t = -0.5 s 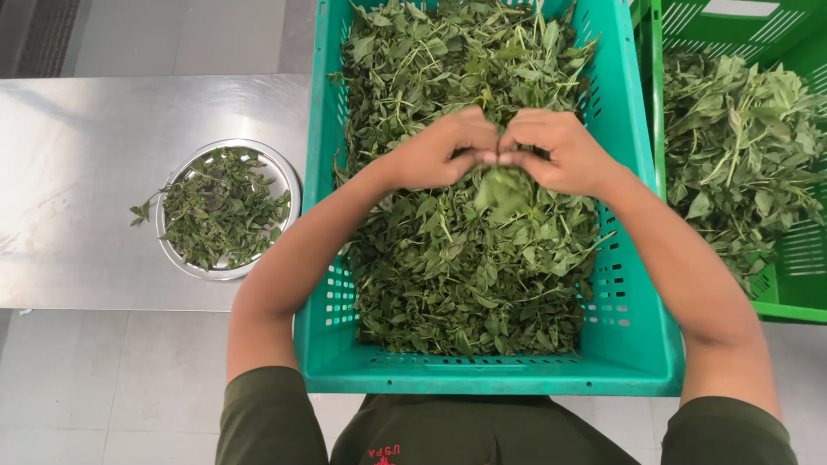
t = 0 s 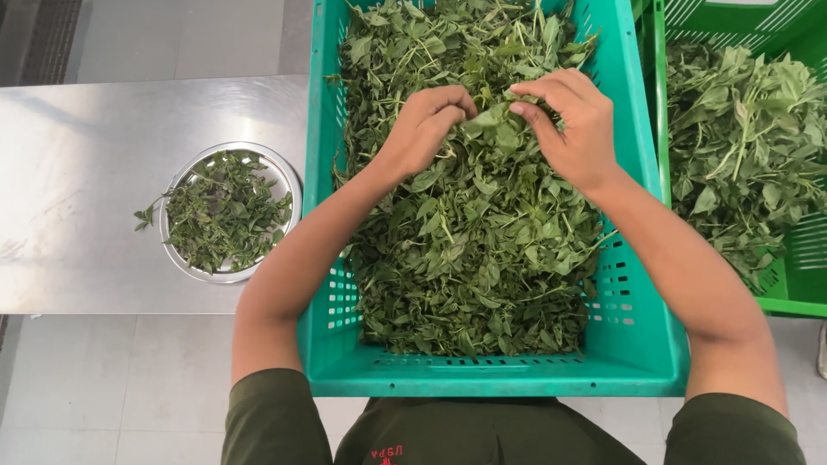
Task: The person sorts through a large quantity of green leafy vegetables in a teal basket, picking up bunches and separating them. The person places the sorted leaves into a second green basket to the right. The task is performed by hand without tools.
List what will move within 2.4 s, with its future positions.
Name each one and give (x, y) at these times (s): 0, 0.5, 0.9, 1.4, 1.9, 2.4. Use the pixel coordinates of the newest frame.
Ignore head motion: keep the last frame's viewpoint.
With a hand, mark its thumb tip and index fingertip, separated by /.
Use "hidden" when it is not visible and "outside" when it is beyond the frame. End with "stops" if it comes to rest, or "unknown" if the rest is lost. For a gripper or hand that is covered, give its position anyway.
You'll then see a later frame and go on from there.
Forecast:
leafy green sprig: (498, 125) (502, 146) (545, 134) (768, 60) hidden hidden
long leafy green sprig: hidden hidden hidden hidden (447, 154) (465, 121)
left hand: (465, 113)/(477, 115) (494, 144)/(485, 136) (492, 226)/(483, 236) (430, 131)/(425, 120) (442, 143)/(446, 129) (457, 88)/(454, 89)
right hand: (514, 106)/(515, 89) (507, 138)/(513, 134) (545, 99)/(539, 115) (802, 24)/(800, 46) (496, 135)/(504, 104) (497, 127)/(526, 63)

